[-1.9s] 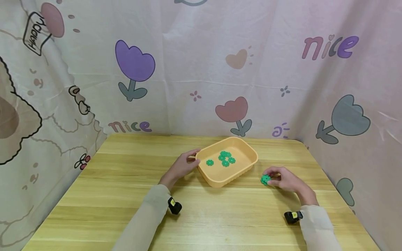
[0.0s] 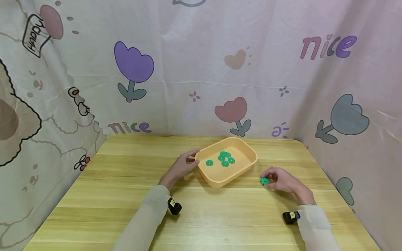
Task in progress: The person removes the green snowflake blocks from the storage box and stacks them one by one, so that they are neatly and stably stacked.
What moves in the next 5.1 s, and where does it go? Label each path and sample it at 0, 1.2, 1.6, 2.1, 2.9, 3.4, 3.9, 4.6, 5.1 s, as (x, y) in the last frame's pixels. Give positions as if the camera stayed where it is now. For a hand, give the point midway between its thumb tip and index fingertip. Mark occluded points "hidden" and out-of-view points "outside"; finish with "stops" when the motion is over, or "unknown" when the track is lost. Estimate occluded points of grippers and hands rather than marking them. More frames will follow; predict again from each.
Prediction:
right hand: (260, 184) (261, 183) (261, 183) (262, 181) (240, 162) (223, 165) (221, 167) stops

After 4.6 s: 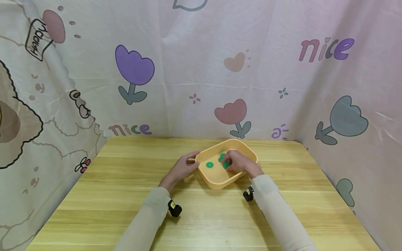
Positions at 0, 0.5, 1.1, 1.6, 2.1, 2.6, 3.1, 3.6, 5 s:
green snowflake block: (226, 165) (226, 164) (229, 161) (248, 163) (261, 169) (267, 177) (266, 180) stops
right hand: (221, 169) (220, 169) (223, 165) (242, 167) (255, 172) (262, 179) (262, 183) stops

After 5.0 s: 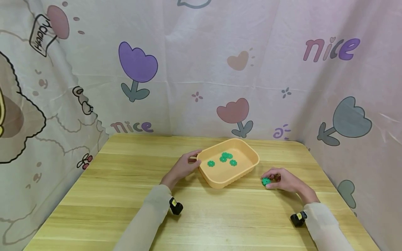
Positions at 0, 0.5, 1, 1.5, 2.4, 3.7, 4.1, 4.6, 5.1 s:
right hand: (261, 184) (262, 180) (259, 168) (240, 160) (229, 164) (229, 165) stops

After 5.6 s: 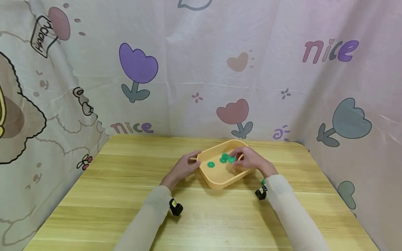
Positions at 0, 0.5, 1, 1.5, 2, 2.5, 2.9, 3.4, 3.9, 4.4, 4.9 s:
green snowflake block: (232, 160) (242, 159) (254, 161) (265, 170) (267, 177) (267, 181) stops
right hand: (228, 162) (238, 163) (250, 165) (261, 173) (264, 181) (265, 185) (264, 185) (263, 185) (262, 185) (263, 176) (253, 164)

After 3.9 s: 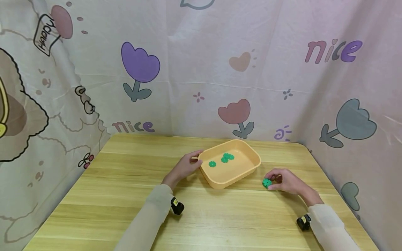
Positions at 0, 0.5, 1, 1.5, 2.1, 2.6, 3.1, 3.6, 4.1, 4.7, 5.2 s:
right hand: (263, 185) (264, 176) (255, 164) (239, 161) (224, 162) (215, 164) (209, 166) (209, 169) (211, 170) stops

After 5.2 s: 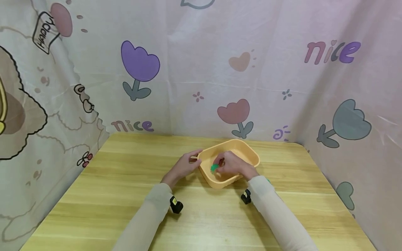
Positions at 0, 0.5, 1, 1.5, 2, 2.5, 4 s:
green snowflake block: (214, 167) (218, 163) (226, 161) (239, 162) (250, 164) (260, 169) (266, 180)
right hand: (211, 171) (214, 166) (224, 164) (236, 165) (247, 167) (258, 171) (264, 184)

